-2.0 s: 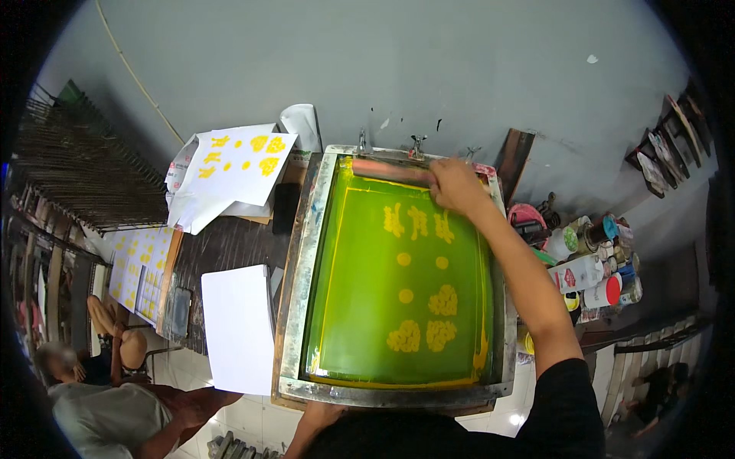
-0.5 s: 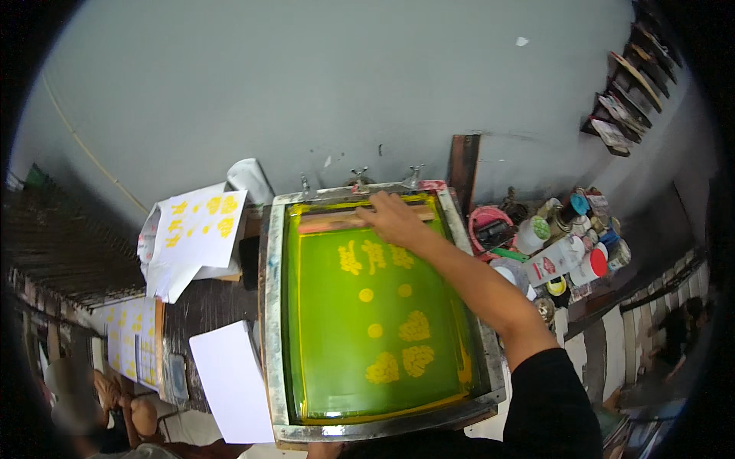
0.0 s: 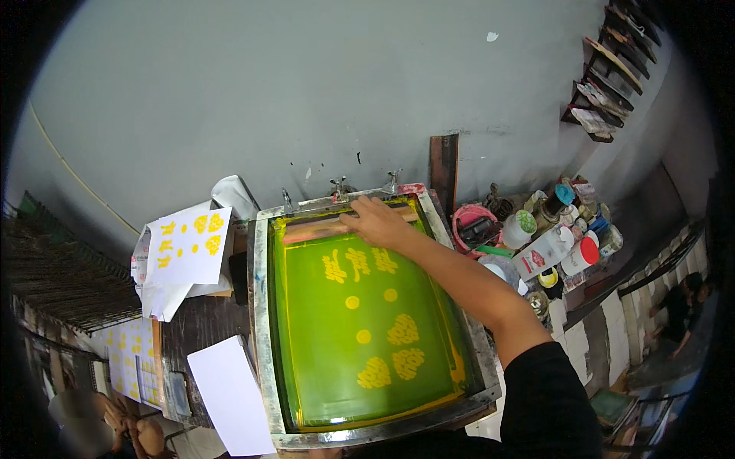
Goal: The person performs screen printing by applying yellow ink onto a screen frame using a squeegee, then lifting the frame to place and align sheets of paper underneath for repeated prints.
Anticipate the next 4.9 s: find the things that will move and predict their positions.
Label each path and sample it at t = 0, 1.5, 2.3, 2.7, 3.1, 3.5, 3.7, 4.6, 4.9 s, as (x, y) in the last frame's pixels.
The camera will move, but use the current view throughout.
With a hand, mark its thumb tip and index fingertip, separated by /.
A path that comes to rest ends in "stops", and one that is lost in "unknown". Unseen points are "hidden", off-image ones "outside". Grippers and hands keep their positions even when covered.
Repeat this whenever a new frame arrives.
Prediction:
wooden squeegee: (350, 224) (353, 221) (338, 216) (346, 211) (351, 201) (383, 366) (388, 408) (360, 400) (361, 404)
metal frame with green printing screen: hidden (366, 314) (365, 315) (365, 314) (364, 311) (356, 325) (361, 330) (360, 308) (359, 309)
jar of yellow ink: (513, 344) (513, 344) (513, 344) (513, 344) (513, 344) (513, 344) (513, 344) (509, 329) (520, 328)
right hand: (357, 230)/(344, 220) (354, 224)/(356, 208) (347, 219)/(346, 206) (355, 218)/(357, 204) (356, 208)/(360, 196) (404, 368)/(396, 355) (399, 410)/(390, 400) (497, 344)/(523, 324) (511, 338)/(525, 317)

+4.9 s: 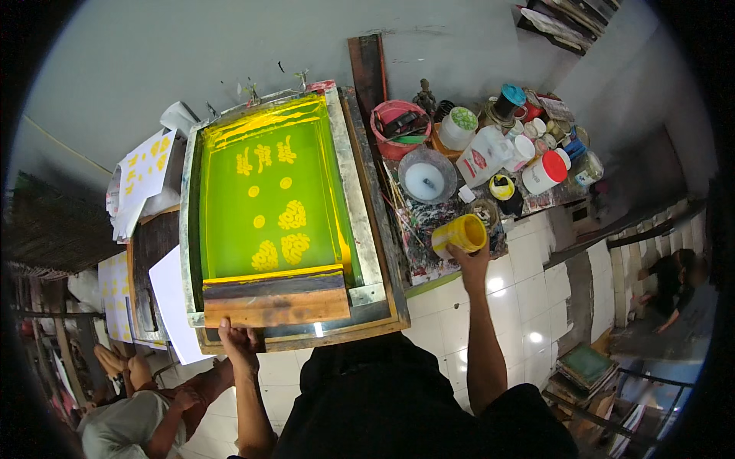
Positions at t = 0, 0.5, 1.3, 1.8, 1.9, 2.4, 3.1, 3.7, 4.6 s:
wooden squeegee: (276, 301) (287, 304) (294, 299) (288, 298) (289, 298) (290, 296) (292, 293) stops
metal frame with green printing screen: (272, 201) (272, 201) (255, 201) (252, 203) (252, 204) (250, 203) (248, 202) (245, 204) (253, 202)
jar of yellow ink: (459, 236) (472, 178) (341, 64) (345, 61) (344, 60) (330, 59) (269, 68) (224, 87) (327, 61)
left hand: (220, 318)/(235, 311) (233, 321)/(250, 322) (260, 318)/(270, 318) (257, 320)/(267, 314) (258, 321)/(268, 314) (259, 320)/(269, 313) (266, 317)/(274, 311) (266, 314)/(276, 311) (268, 317)/(278, 318)
right hand: (449, 247)/(469, 227) (469, 206)/(481, 152) (341, 83)/(332, 48) (348, 80)/(336, 45) (347, 80)/(335, 45) (332, 77)/(321, 44) (274, 81)/(259, 54) (231, 101)/(217, 73) (328, 79)/(318, 46)

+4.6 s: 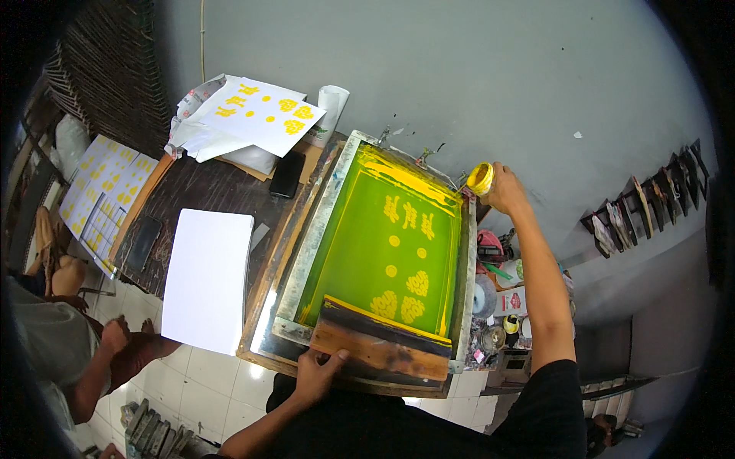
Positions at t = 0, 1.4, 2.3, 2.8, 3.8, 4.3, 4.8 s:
jar of yellow ink: (483, 180) (441, 161) (483, 181) stops
right hand: (484, 198)/(495, 171) (434, 167)/(445, 144) (478, 185)/(479, 169) stops

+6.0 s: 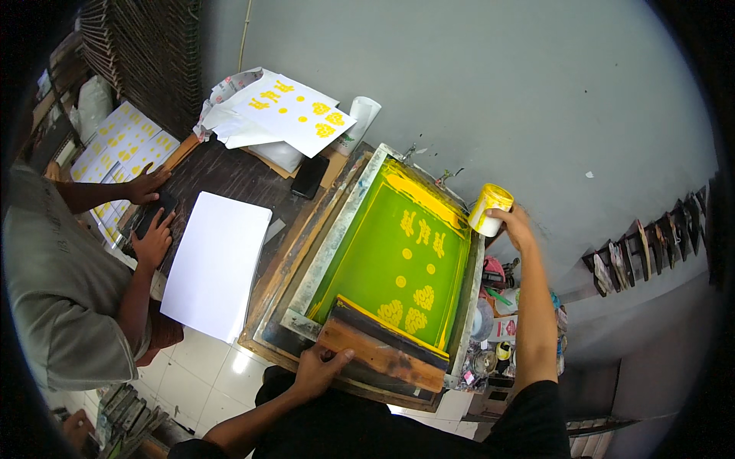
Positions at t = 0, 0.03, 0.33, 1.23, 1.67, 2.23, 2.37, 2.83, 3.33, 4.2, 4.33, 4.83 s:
wooden squeegee: (384, 347) (384, 346) (381, 347) (364, 354) (353, 345) (375, 344) (371, 338) (406, 327) (458, 204) (431, 191) (438, 193) (438, 196)
metal frame with green printing screen: (395, 257) (395, 257) (398, 258) (406, 274) (401, 269) (406, 272) (407, 273) (398, 260) (402, 268) (387, 274) stops
jar of yellow ink: (490, 210) (489, 210) (487, 218) (478, 370) (464, 366) (487, 374) (487, 374) hidden hidden hidden hidden hidden
left hand: (351, 351)/(342, 351) (351, 351)/(342, 352) (347, 352)/(340, 353) (321, 340)/(317, 354) (302, 331)/(305, 340) (319, 330)/(316, 356) (330, 332)/(328, 350) (354, 355)/(340, 362) (329, 358)/(329, 351) (306, 365)/(300, 373) stops
right hand: (490, 212)/(492, 200) (490, 212)/(492, 201) (496, 224)/(490, 209) (470, 373)/(485, 368) (452, 371)/(472, 365) (389, 381)/(398, 356) (392, 375)/(395, 353) (428, 359)/(431, 336) (473, 225)/(480, 213) (435, 199)/(443, 192) (438, 202)/(447, 196) (439, 204)/(448, 197)

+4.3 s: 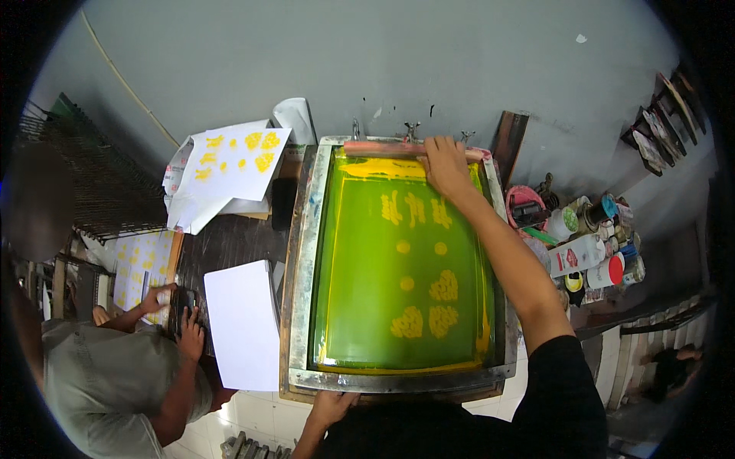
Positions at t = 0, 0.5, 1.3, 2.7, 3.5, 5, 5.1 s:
wooden squeegee: (413, 150) (415, 153) (415, 155) (415, 167) (421, 152) (417, 156) (421, 150)
left hand: (356, 388)/(355, 395) (356, 389)/(356, 394) (356, 389)/(356, 390) (360, 387)/(358, 388) (365, 386)/(362, 381) stops

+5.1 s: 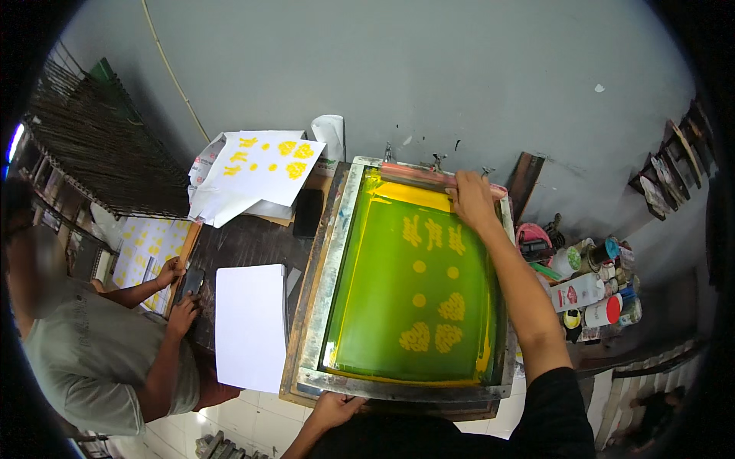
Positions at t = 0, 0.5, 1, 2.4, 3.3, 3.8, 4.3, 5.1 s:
wooden squeegee: (444, 181) (445, 182) (443, 190) hidden (569, 25) (580, 33) hidden hidden
metal frame with green printing screen: (413, 282) (414, 285) (416, 283) (482, 174) (482, 123) (476, 127) (483, 144) (480, 132)
paper sheet with yellow print: hidden hidden hidden (419, 324) (208, 331) (195, 322) stops
blank white paper sheet: (250, 328) (250, 328) (250, 328) (250, 328) (250, 328) (249, 334) (324, 340) (411, 289)
left hand: (364, 397)/(361, 391) (361, 402)/(359, 391) (361, 397)/(361, 393) (286, 344)/(271, 322) (167, 326)/(152, 315) (270, 391)/(271, 376) (371, 408)/(371, 381) (463, 270)/(455, 234)
right hand: (449, 194)/(456, 184) (452, 191)/(459, 180) (442, 200)/(452, 188) (579, 81)/(587, 65) (576, 53)/(585, 34) (580, 56)/(585, 40) (571, 51)/(583, 54) (542, 18)/(560, 23)

